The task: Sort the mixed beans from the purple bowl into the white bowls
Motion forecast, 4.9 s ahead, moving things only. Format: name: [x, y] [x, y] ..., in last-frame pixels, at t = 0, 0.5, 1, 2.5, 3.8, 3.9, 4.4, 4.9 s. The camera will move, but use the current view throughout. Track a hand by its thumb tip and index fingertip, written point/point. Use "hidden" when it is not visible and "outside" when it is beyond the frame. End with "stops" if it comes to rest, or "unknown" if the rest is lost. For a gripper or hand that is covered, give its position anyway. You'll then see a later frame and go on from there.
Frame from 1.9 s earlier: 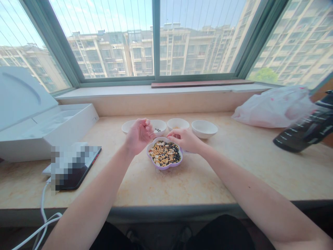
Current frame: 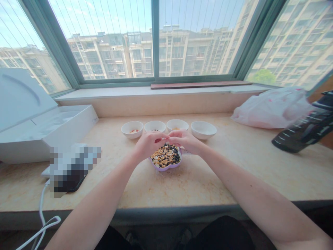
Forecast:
white bowl with reddish and pale beans: [132, 129] [132, 129] [132, 129] [128, 135] [130, 135] stops
left hand: [168, 141]/[171, 141] [153, 132]/[157, 130] [141, 134]/[143, 131] [154, 131]/[155, 133] [145, 133]/[146, 132] [145, 130]/[147, 129] [156, 141]/[159, 143] [156, 140]/[158, 140]
right hand: [167, 141]/[166, 144] [179, 127]/[177, 128] [174, 132]/[177, 132] [195, 133]/[192, 128] [194, 133]/[190, 130] [190, 130]/[190, 126] [166, 148]/[164, 149] [169, 144]/[166, 146]

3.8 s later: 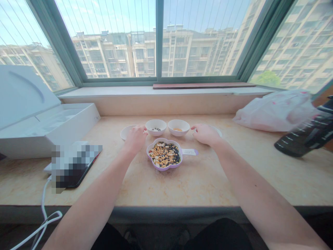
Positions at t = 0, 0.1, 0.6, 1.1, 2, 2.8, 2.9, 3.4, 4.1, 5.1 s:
left hand: [146, 133]/[147, 131] [146, 129]/[148, 129] [156, 140]/[160, 142] [157, 140]/[159, 140] [160, 146]/[163, 148] [161, 145]/[163, 148] [161, 145]/[163, 148] [162, 145]/[162, 148] [161, 142]/[163, 145] [167, 140]/[169, 141]
right hand: [195, 133]/[191, 130] [192, 130]/[191, 126] [167, 147]/[165, 149] [170, 144]/[167, 146] [168, 152]/[167, 156] [169, 150]/[165, 154] [168, 148]/[163, 152] [175, 127]/[171, 127] [174, 129]/[171, 127] [165, 139]/[170, 139]

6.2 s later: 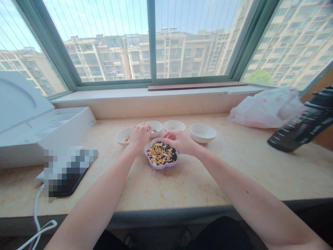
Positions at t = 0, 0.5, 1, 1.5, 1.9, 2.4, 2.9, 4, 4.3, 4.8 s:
left hand: [151, 129]/[151, 132] [157, 142]/[158, 144] [154, 152]/[155, 158] [154, 145]/[160, 146] [155, 128]/[156, 124] [150, 125]/[152, 122] [159, 136]/[161, 135] [162, 144]/[162, 147] [158, 146]/[160, 149] [159, 152]/[164, 153]
right hand: [162, 141]/[163, 143] [163, 141]/[164, 144] [164, 142]/[163, 144] [163, 142]/[163, 145] [163, 142]/[164, 144] [163, 142]/[164, 145] [165, 139]/[166, 143] [177, 127]/[176, 128] [180, 128]/[178, 130] [177, 129]/[175, 130]

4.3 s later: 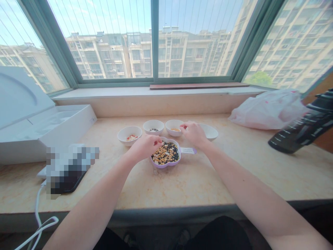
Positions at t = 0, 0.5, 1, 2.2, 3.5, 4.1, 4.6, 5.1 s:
left hand: [160, 145]/[161, 148] [160, 151]/[164, 152] [161, 153]/[161, 157] [148, 116]/[148, 126] [163, 140]/[164, 141] [161, 138]/[163, 137] [160, 152]/[160, 154] [162, 153]/[161, 155]
right hand: [181, 128]/[179, 129] [178, 129]/[176, 129] [172, 132]/[171, 133] [163, 146]/[161, 150] [165, 144]/[162, 145] [171, 128]/[170, 131] [178, 122]/[178, 127] [183, 126]/[180, 126]

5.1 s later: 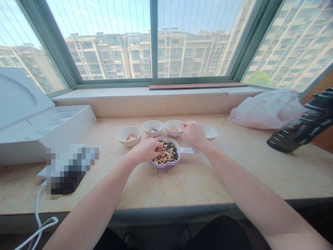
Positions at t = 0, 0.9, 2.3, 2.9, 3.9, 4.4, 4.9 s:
left hand: [162, 153]/[161, 155] [167, 151]/[166, 155] [154, 131]/[154, 132] [130, 132]/[130, 132] [159, 145]/[160, 147] [159, 144]/[160, 146] [158, 142]/[159, 145]
right hand: [182, 126]/[179, 126] [176, 129]/[174, 129] [166, 143]/[165, 147] [166, 143]/[166, 146] [163, 155]/[161, 158] [164, 155]/[162, 158] [162, 149]/[166, 152]

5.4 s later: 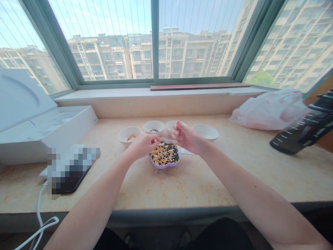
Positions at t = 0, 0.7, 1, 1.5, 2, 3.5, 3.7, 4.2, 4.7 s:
left hand: [158, 143]/[159, 146] [158, 143]/[160, 146] [159, 144]/[161, 146] [159, 143]/[161, 146] [159, 143]/[161, 145] [158, 154]/[161, 158] [156, 156]/[159, 160] [158, 154]/[158, 161] [158, 152]/[160, 157]
right hand: [175, 121]/[176, 131] [168, 130]/[171, 139] [167, 134]/[170, 137] [170, 130]/[170, 131] [169, 132]/[166, 124] [175, 130]/[174, 131] [172, 133]/[170, 134] [168, 139]/[166, 143] [168, 140]/[167, 143]

